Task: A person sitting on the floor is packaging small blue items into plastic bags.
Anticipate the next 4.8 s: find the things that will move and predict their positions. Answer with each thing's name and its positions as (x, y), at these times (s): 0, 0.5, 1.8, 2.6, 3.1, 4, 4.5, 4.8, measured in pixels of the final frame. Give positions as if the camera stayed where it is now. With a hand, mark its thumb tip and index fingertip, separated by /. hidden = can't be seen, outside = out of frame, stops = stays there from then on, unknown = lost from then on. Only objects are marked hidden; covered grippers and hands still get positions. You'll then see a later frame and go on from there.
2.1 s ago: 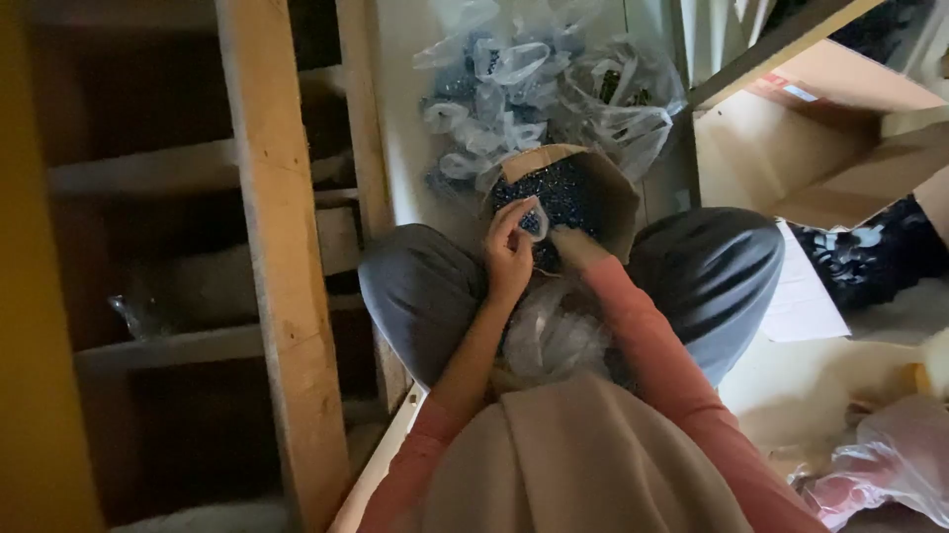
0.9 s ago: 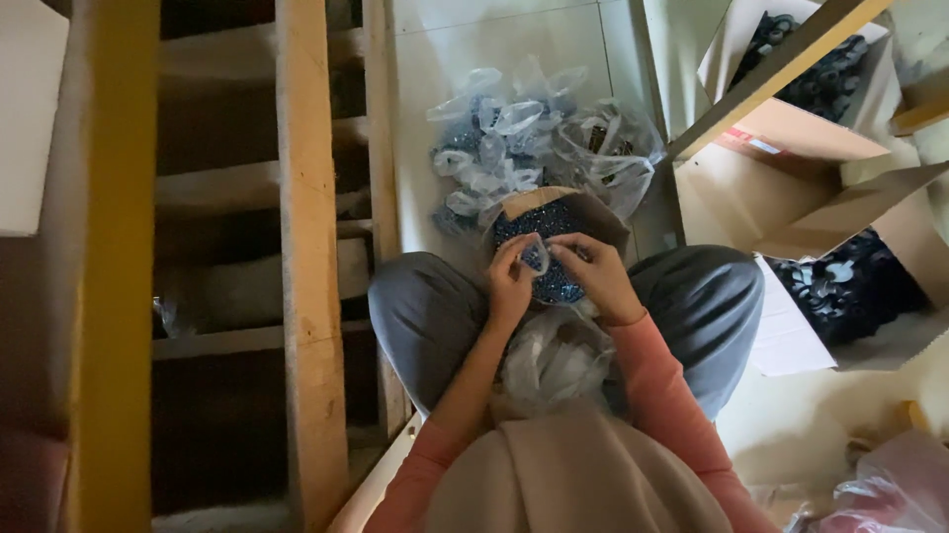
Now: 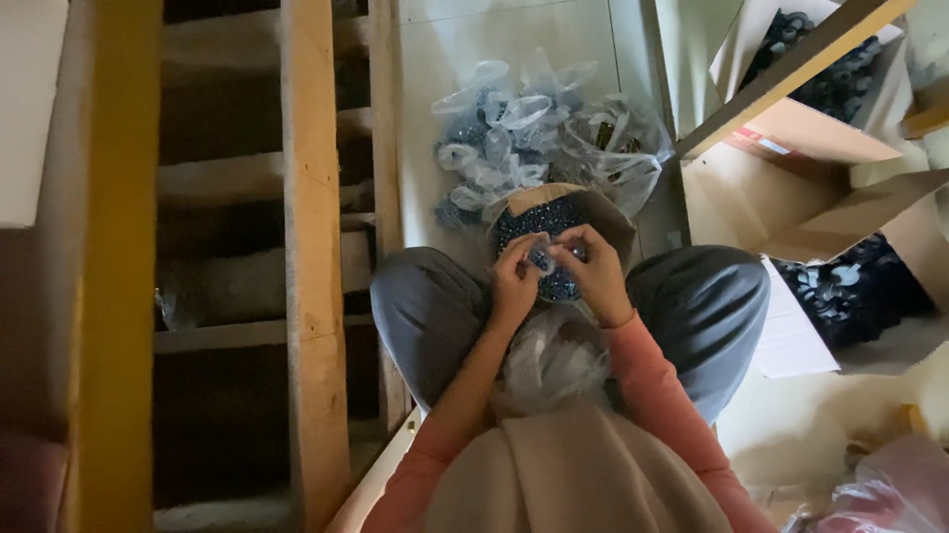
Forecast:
right hand: (547, 249)/(557, 236) (590, 248)/(584, 228) (561, 252)/(557, 237) (546, 249)/(543, 233) (590, 233)/(585, 218) (556, 289)/(562, 257) (557, 289)/(560, 274) (561, 283)/(553, 277)

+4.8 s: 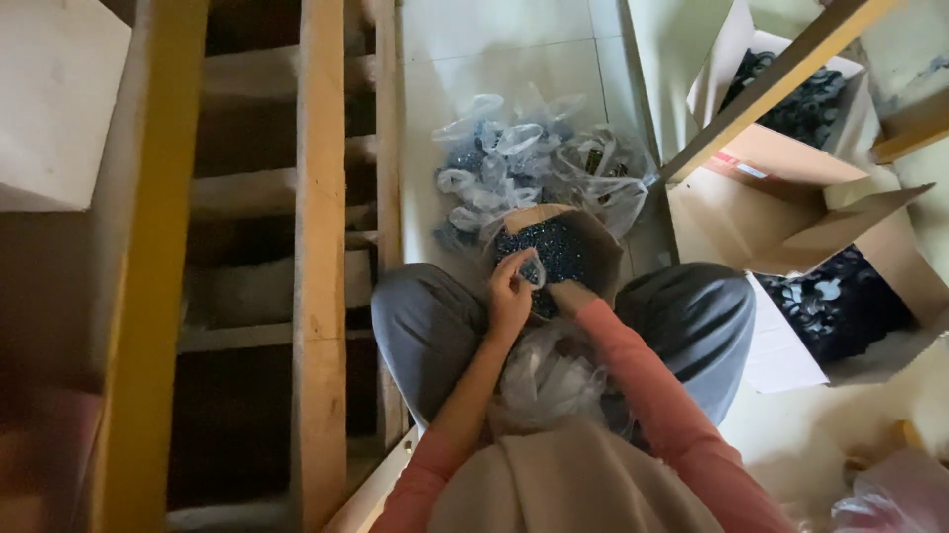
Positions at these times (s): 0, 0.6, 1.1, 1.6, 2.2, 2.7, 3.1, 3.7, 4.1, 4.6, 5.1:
right hand: (552, 301)/(546, 296) (555, 285)/(556, 278) (560, 261)/(555, 258) (539, 258)/(537, 253) (531, 262)/(528, 250) (529, 260)/(527, 248) (556, 257)/(547, 254) (562, 263)/(556, 243) (521, 273)/(525, 248) (561, 268)/(558, 233) (552, 270)/(543, 233)

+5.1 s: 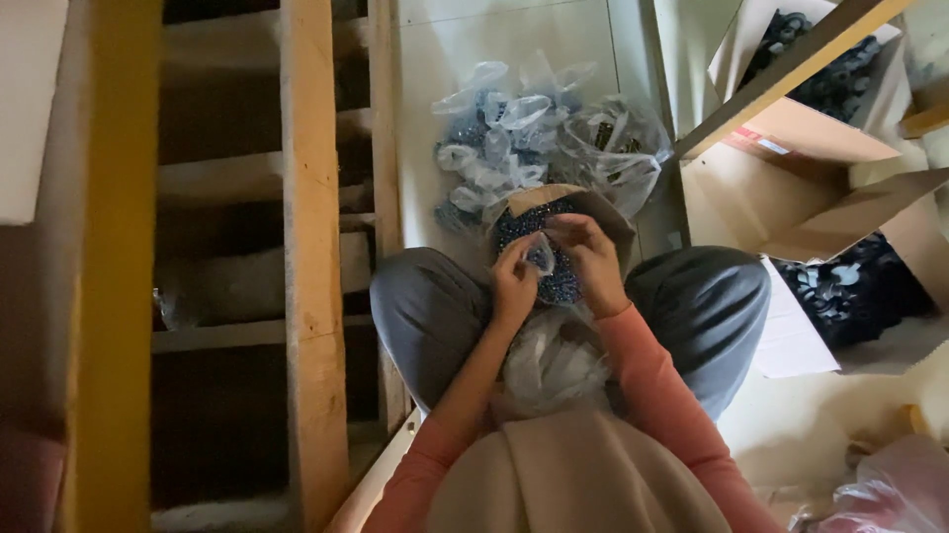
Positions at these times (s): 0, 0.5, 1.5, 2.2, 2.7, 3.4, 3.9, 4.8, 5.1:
small clear plastic bag: (540, 256) (527, 239) (533, 246) (542, 257) stops
left hand: (525, 260)/(539, 232) (513, 248)/(519, 221) (522, 256)/(525, 225) (527, 261)/(539, 231) stops
right hand: (564, 256)/(555, 217) (541, 283)/(544, 255) (554, 277)/(548, 262) (584, 237)/(577, 252) (570, 239)/(555, 243) (554, 244)/(547, 239) (556, 253)/(553, 229) (580, 259)/(568, 238) (579, 251)/(564, 236)

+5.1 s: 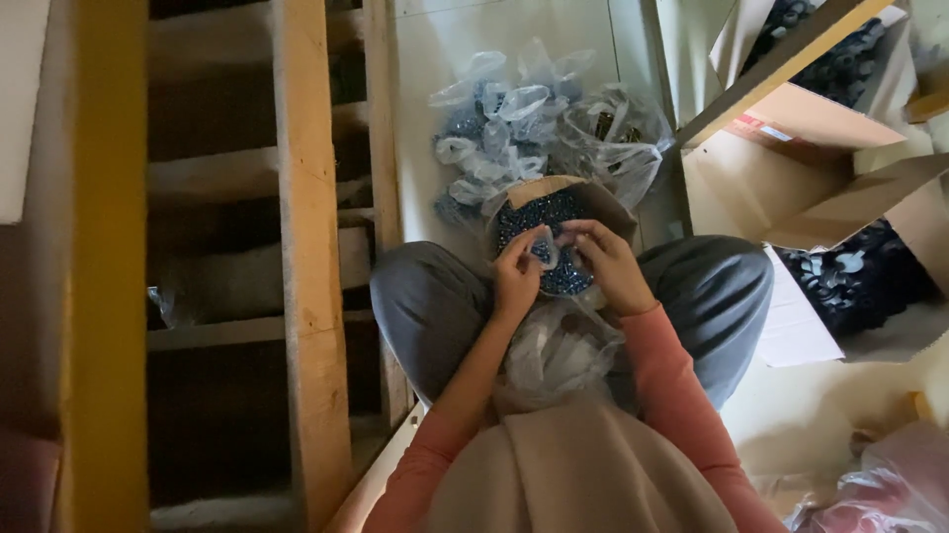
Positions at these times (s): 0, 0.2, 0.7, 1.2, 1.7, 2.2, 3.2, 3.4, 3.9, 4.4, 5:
left hand: (530, 252)/(542, 225) (533, 258)/(539, 233) (527, 248)/(541, 223) (530, 251)/(541, 228) (528, 254)/(539, 231) (527, 252)/(541, 223) (521, 241)/(523, 213) (524, 242)/(526, 214) (523, 246)/(530, 217) (524, 248)/(533, 218) (528, 250)/(537, 225)
right hand: (579, 240)/(563, 225) (552, 240)/(532, 227) (577, 237)/(559, 215) (556, 232)/(539, 223) (547, 235)/(531, 222) (555, 233)/(542, 208) (537, 286)/(535, 267) (536, 290)/(533, 279) (567, 239)/(562, 236) (577, 233)/(570, 238) (551, 231)/(541, 231)

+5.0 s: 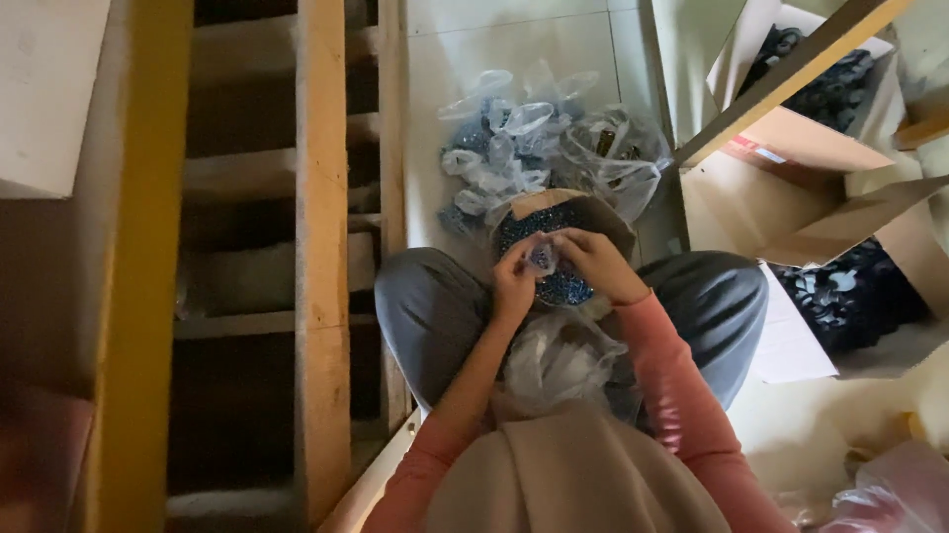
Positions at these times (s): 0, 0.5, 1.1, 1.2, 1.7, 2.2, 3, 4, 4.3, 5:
right hand: (553, 238)/(543, 238) (548, 250)/(541, 242) (558, 232)/(546, 225) (547, 239)/(536, 232) (560, 230)/(548, 217) (568, 250)/(557, 226) (566, 237)/(550, 229) (580, 243)/(567, 226) (555, 248)/(531, 231) (553, 241)/(531, 222)

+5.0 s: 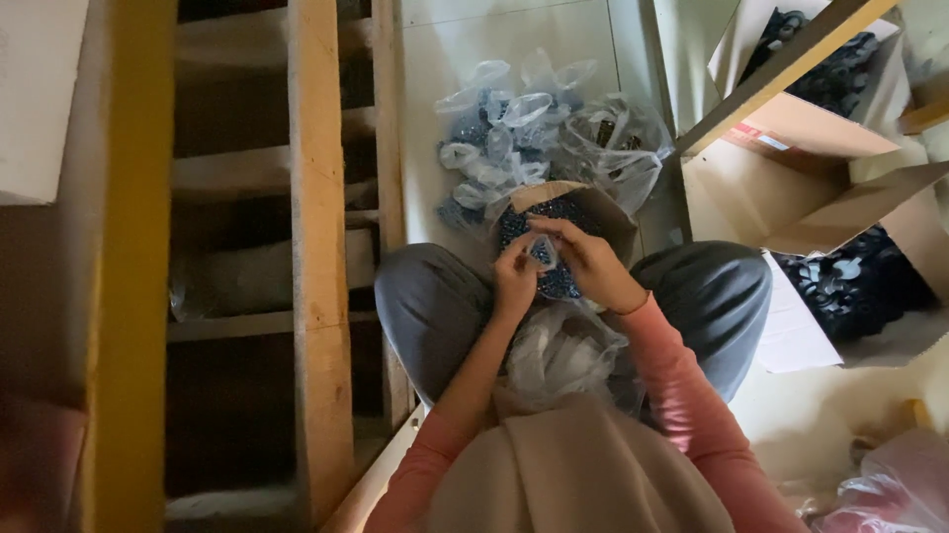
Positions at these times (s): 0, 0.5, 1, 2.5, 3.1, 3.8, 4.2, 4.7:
handful of small blue items: hidden hidden hidden hidden (568, 267) (588, 256) (586, 251) (585, 260)
right hand: (556, 238)/(533, 218) (570, 231)/(550, 213) (554, 237)/(557, 218) (554, 294)/(556, 270) (560, 267)/(554, 260) (595, 241)/(585, 232) (596, 235)/(582, 227) (591, 240)/(572, 236)

